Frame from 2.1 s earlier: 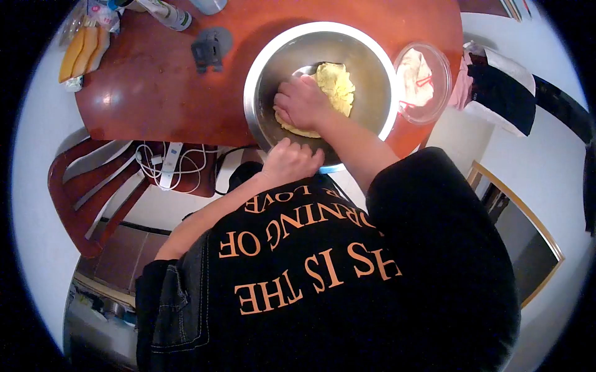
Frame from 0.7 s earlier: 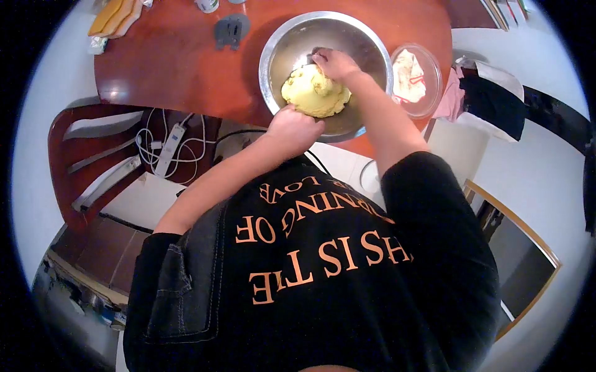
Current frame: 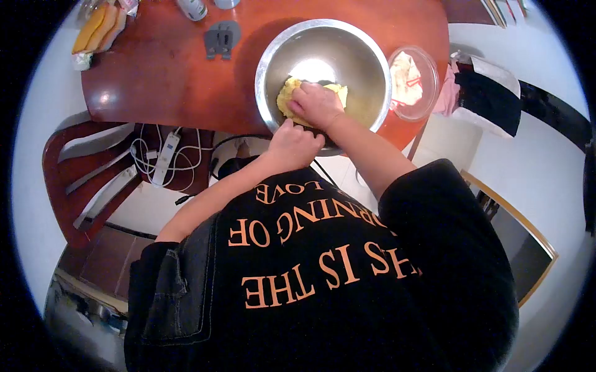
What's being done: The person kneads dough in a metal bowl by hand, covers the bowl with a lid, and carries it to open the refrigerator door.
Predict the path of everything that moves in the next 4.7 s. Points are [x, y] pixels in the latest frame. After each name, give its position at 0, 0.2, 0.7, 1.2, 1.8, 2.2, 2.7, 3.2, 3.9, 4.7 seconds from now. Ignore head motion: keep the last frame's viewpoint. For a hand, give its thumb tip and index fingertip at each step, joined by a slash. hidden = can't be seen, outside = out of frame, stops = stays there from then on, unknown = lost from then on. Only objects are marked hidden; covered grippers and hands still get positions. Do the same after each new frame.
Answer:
yellow dough: [310, 100] [310, 97] [313, 95] [312, 99] [324, 95] [320, 94] [310, 99] [308, 96] [299, 102] [305, 94]
right hand: [291, 103]/[300, 100] [289, 88]/[298, 87] [291, 71]/[300, 68] [295, 69]/[300, 74] [289, 113]/[297, 113] [278, 93]/[287, 91] [314, 71]/[305, 60] [324, 107]/[323, 86] [305, 100]/[314, 95] [293, 81]/[302, 77]

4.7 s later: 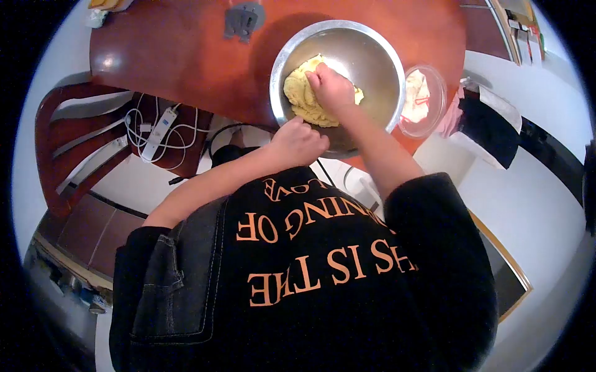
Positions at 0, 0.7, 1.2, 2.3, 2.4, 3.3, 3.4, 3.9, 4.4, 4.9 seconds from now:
yellow dough: [317, 93] [316, 100] [334, 101] [320, 98] [317, 99] [319, 109] [320, 109] [335, 104] [334, 99] [321, 102]
right hand: [308, 77]/[317, 75] [298, 66]/[307, 64] [290, 98]/[299, 98] [324, 81]/[331, 69] [324, 91]/[331, 76] [309, 95]/[317, 99] [302, 86]/[311, 91] [289, 98]/[295, 97] [289, 80]/[295, 79] [338, 88]/[345, 91]

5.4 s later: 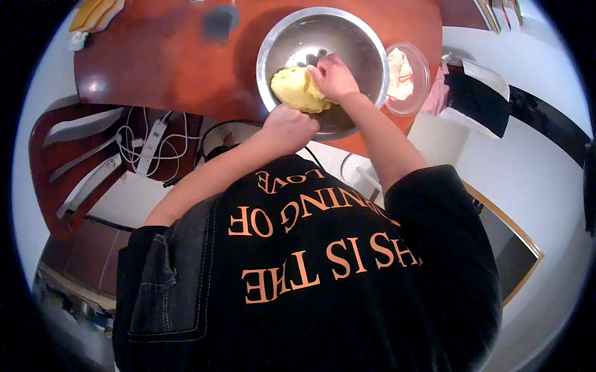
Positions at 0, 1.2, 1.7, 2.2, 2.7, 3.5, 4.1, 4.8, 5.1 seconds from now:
yellow dough: [301, 89] [311, 83] [314, 84] [315, 83] [321, 88] [314, 83] [315, 87] [324, 81] [320, 80]
left hand: [304, 131]/[300, 132] [331, 145]/[347, 120] [280, 133]/[288, 109] [306, 141]/[300, 123] [319, 149]/[298, 133] [314, 147]/[297, 131] [316, 147]/[302, 130] [314, 148]/[298, 129] [313, 146]/[297, 127]
right hand: [311, 69]/[318, 68] [316, 47]/[313, 35] [332, 66]/[331, 55] [320, 48]/[320, 46] [298, 83]/[305, 83] [292, 53]/[295, 55] [290, 65]/[296, 66] [281, 78]/[285, 74] [278, 71]/[283, 65]

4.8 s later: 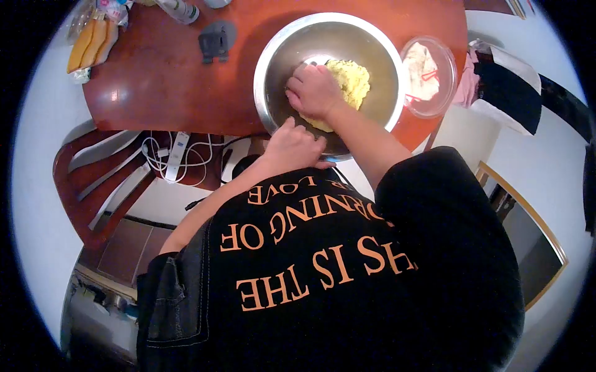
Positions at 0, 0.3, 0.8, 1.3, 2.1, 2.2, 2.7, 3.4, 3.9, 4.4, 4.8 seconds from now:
yellow dough: [335, 92] [331, 91] [324, 101] [327, 99] [319, 93] [320, 94] [322, 98] [327, 112] [336, 116] [332, 99] [331, 102]
left hand: [327, 166]/[310, 146] [326, 165]/[309, 145] [327, 168]/[313, 149] [332, 168]/[314, 152] [338, 168]/[322, 150] [335, 166]/[317, 150] [333, 166]/[318, 150] [336, 165]/[321, 148] [336, 166]/[316, 152] stops
right hand: [288, 93]/[293, 87] [285, 85]/[290, 78] [322, 87]/[326, 64] [348, 84]/[340, 64] [328, 109]/[330, 90] [332, 103]/[331, 84] [314, 62]/[314, 60] [285, 104]/[289, 95] [321, 123]/[324, 117] [306, 110]/[306, 101] [317, 68]/[313, 61]

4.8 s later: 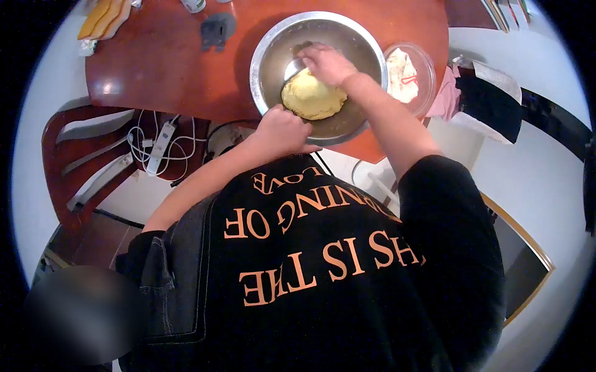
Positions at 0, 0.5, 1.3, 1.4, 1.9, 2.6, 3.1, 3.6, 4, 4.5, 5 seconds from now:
yellow dough: [314, 94] [308, 100] [303, 96] [303, 95] [312, 95] [308, 93] [305, 92] [307, 92] [315, 89] [308, 81] [308, 79]
left hand: [312, 150]/[296, 136] [316, 152]/[303, 135] [326, 150]/[308, 136] [323, 153]/[309, 134] [285, 145]/[282, 118] [302, 151]/[284, 136] [307, 152]/[289, 136] [305, 152]/[285, 137] [306, 152]/[287, 136] [311, 148]/[291, 136] [312, 150]/[293, 136]
right hand: [303, 61]/[300, 56] [313, 98]/[311, 89] [315, 108]/[312, 86] [317, 101]/[309, 82] [322, 66]/[323, 68] [290, 68]/[300, 56] [314, 99]/[322, 83] [304, 99]/[318, 71] [318, 95]/[306, 71] [307, 85]/[306, 62] [310, 53]/[309, 48]

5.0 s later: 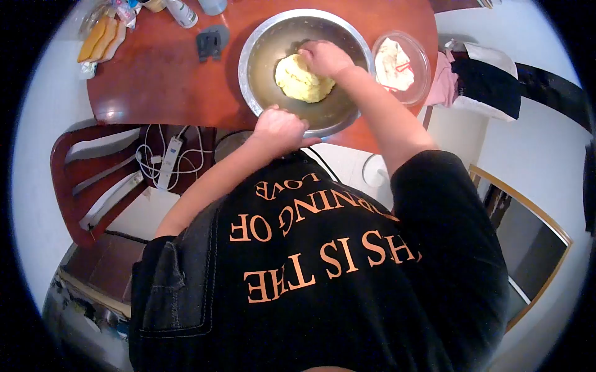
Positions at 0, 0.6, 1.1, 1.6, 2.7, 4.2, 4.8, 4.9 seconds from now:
right hand: [303, 52]/[301, 48] [283, 56]/[287, 49] [263, 76]/[267, 65] [306, 49]/[303, 43] [325, 73]/[322, 63] [329, 88]/[323, 84] [299, 101]/[295, 95] [299, 99]/[296, 95]

